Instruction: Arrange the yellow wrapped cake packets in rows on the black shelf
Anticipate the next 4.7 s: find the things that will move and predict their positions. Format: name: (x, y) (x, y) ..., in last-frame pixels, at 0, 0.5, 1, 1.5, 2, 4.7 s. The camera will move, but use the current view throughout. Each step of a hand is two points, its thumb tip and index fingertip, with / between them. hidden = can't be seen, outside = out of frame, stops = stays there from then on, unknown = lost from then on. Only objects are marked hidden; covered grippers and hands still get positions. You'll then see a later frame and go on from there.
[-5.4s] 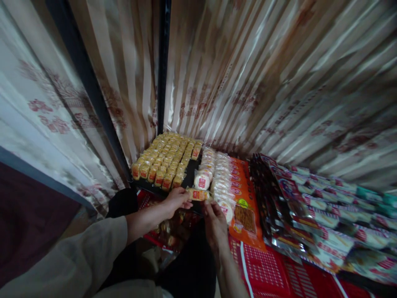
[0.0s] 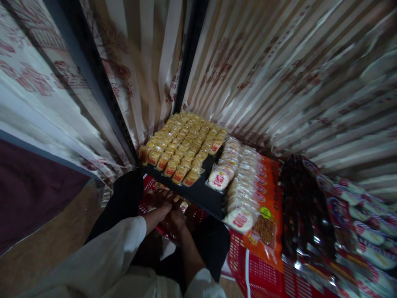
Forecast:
yellow wrapped cake packet: hidden hidden (173, 201) (177, 214) (202, 208) (225, 146)

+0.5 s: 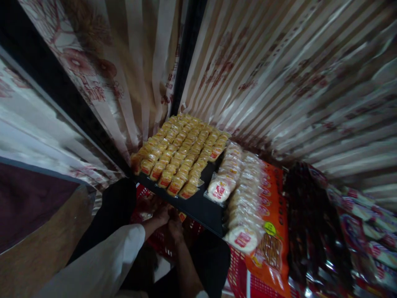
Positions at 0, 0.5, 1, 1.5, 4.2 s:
yellow wrapped cake packet: hidden (168, 212) (171, 233) (199, 231) (226, 154)
left hand: (167, 213)/(171, 207) (163, 217)/(170, 209) (162, 233)/(169, 225) (191, 237)/(190, 225) unknown

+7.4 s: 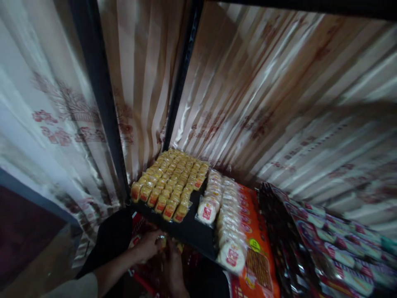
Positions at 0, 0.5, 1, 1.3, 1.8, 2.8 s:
yellow wrapped cake packet: (163, 242) (187, 245) (209, 213) (206, 190) (199, 184) (203, 182)
left hand: (160, 241)/(166, 241) (183, 245)/(186, 235) (206, 236)/(212, 220) (210, 211)/(208, 200) (204, 200)/(202, 193) (201, 194)/(199, 187)
right hand: (164, 255)/(160, 239) (187, 254)/(186, 245) (209, 216)/(210, 210) (209, 192)/(210, 192) (202, 187)/(203, 183) (202, 187)/(203, 183)

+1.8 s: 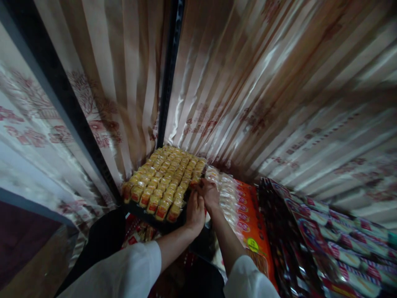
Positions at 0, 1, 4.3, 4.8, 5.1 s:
yellow wrapped cake packet: hidden hidden (153, 253) (171, 262) (191, 248)
right hand: (198, 184)/(199, 180) (198, 185)/(199, 181) (150, 268)/(147, 250) (172, 276)/(172, 252) (190, 263)/(189, 246)

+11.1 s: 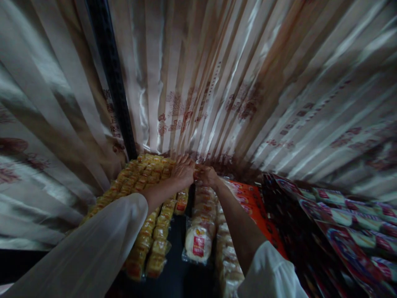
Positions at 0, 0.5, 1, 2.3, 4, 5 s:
yellow wrapped cake packet: hidden hidden hidden hidden outside (193, 199)

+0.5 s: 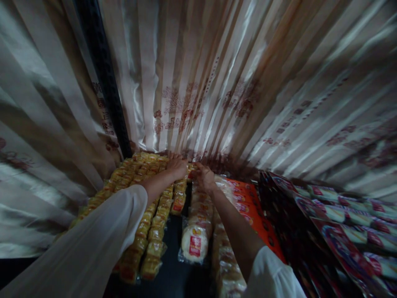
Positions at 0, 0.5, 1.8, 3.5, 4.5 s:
yellow wrapped cake packet: hidden hidden hidden outside (190, 199)
right hand: (194, 171)/(193, 165) (194, 172)/(192, 167) (195, 171)/(194, 161) outside (196, 200)/(200, 196)

